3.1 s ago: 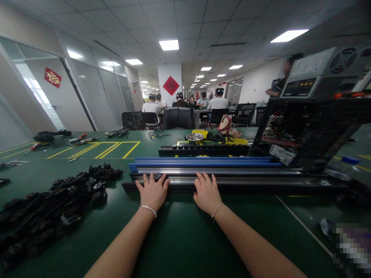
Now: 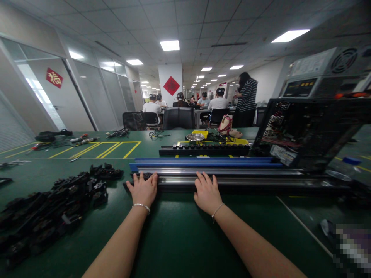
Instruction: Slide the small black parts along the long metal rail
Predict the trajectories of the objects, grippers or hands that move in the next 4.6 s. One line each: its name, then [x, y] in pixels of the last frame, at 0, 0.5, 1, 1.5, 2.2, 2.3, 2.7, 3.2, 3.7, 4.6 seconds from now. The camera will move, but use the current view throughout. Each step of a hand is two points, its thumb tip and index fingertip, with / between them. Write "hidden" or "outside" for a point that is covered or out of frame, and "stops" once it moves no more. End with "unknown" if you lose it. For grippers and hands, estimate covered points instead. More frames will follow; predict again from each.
small black socket module: [147, 176] [146, 176] [143, 176] [138, 176] [134, 176] [132, 176] [128, 175] [117, 178] [77, 181] hidden
long black metal rail with sockets: [219, 151] [219, 151] [219, 151] [219, 151] [219, 151] [219, 151] [219, 151] [219, 151] [219, 151] [209, 147]
left hand: [156, 177]/[154, 173] [154, 177]/[152, 173] [151, 177]/[149, 173] [145, 176]/[143, 173] [140, 174]/[140, 173] [138, 174]/[138, 173] [135, 173]/[136, 173] [125, 173]/[123, 175] [86, 176]/[74, 181] [156, 171]/[157, 163]
right hand: [196, 192]/[194, 184] [196, 192]/[195, 184] [196, 192]/[194, 184] [196, 192]/[195, 184] [196, 192]/[194, 184] [196, 192]/[194, 184] [196, 192]/[194, 184] [196, 192]/[195, 185] [192, 189]/[194, 179] [204, 151]/[206, 143]

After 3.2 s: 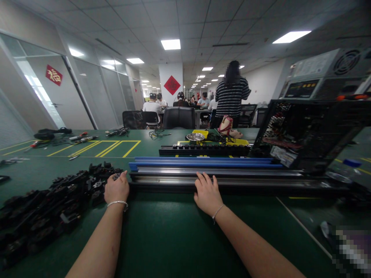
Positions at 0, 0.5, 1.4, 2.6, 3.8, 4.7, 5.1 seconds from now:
small black socket module: [117, 177] [76, 179] hidden hidden hidden hidden hidden
long black metal rail with sockets: [219, 151] [219, 151] [210, 147] [212, 142] [248, 192] [256, 195] [252, 192]
small black socket module: hidden hidden [172, 141] [171, 135] [184, 182] [190, 189] [191, 185]
small black socket module: hidden hidden [177, 141] [177, 136] [195, 184] [199, 190] [200, 188]
left hand: [124, 172]/[123, 175] [86, 175]/[73, 180] [156, 171]/[157, 162] [204, 179]/[202, 166] [183, 197]/[180, 177] [188, 199]/[187, 184] [189, 196]/[189, 182]
right hand: [196, 193]/[195, 185] [193, 189]/[194, 179] [204, 151]/[207, 143] [207, 147]/[206, 138] [250, 207]/[238, 184] [246, 201]/[242, 187] [213, 185]/[212, 178]

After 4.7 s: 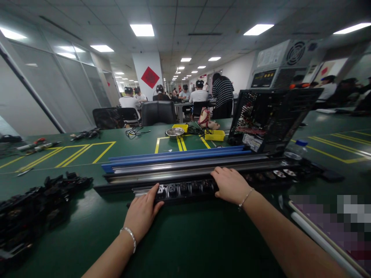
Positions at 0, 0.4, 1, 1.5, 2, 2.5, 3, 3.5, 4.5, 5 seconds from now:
long black metal rail with sockets: [223, 185] [219, 184] [214, 186] stops
small black socket module: [162, 189] [163, 186] [160, 188] [158, 187] [155, 187] [150, 187] [147, 188] [142, 188] [136, 190] [134, 190]
left hand: [160, 200]/[158, 185] [161, 197]/[160, 182] [162, 204]/[166, 186] [165, 207]/[164, 189] [165, 204]/[163, 187] [159, 203]/[157, 187] [157, 202]/[155, 186] [154, 201]/[151, 186] [150, 201]/[144, 187] [148, 201]/[141, 187]
right hand: [216, 192]/[212, 178] [182, 183]/[182, 175] [184, 186]/[181, 178] [181, 190]/[177, 182] [182, 190]/[178, 182] [177, 198]/[169, 185] [180, 199]/[168, 186] stops

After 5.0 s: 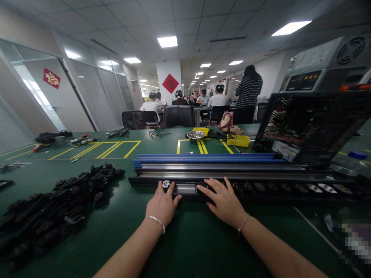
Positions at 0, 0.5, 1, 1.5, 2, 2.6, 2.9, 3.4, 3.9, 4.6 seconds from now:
small black socket module: [166, 184] [165, 184] [163, 184] [161, 184] [143, 186] [79, 188] hidden hidden hidden hidden
left hand: [179, 196]/[172, 183] [179, 193]/[172, 183] [176, 191]/[170, 183] [173, 188]/[169, 184] [153, 185]/[151, 186] [87, 182]/[74, 184] [85, 181]/[71, 183] [119, 170]/[109, 166] [195, 209]/[198, 189] [198, 210]/[201, 191]

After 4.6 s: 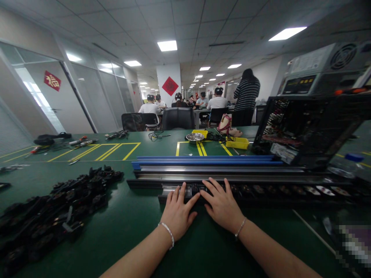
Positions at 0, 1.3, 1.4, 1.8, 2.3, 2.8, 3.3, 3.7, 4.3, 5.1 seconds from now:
small black socket module: [195, 188] [188, 189] [187, 189] [186, 188] [183, 187] [180, 187] [175, 187] [174, 187] [170, 187] [167, 187]
left hand: [197, 213]/[200, 194] [195, 211]/[194, 191] [195, 211]/[193, 191] [195, 209]/[194, 190] [192, 206]/[189, 189] [190, 204]/[187, 187] [186, 203]/[182, 186] [184, 204]/[180, 187] [181, 202]/[176, 187] [179, 198]/[173, 187]

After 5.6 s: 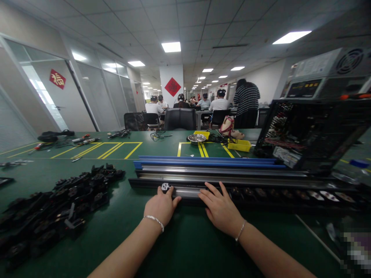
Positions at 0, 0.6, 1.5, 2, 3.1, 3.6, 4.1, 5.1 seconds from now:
small black socket module: [165, 187] [162, 187] [161, 186] hidden [83, 186] hidden hidden hidden

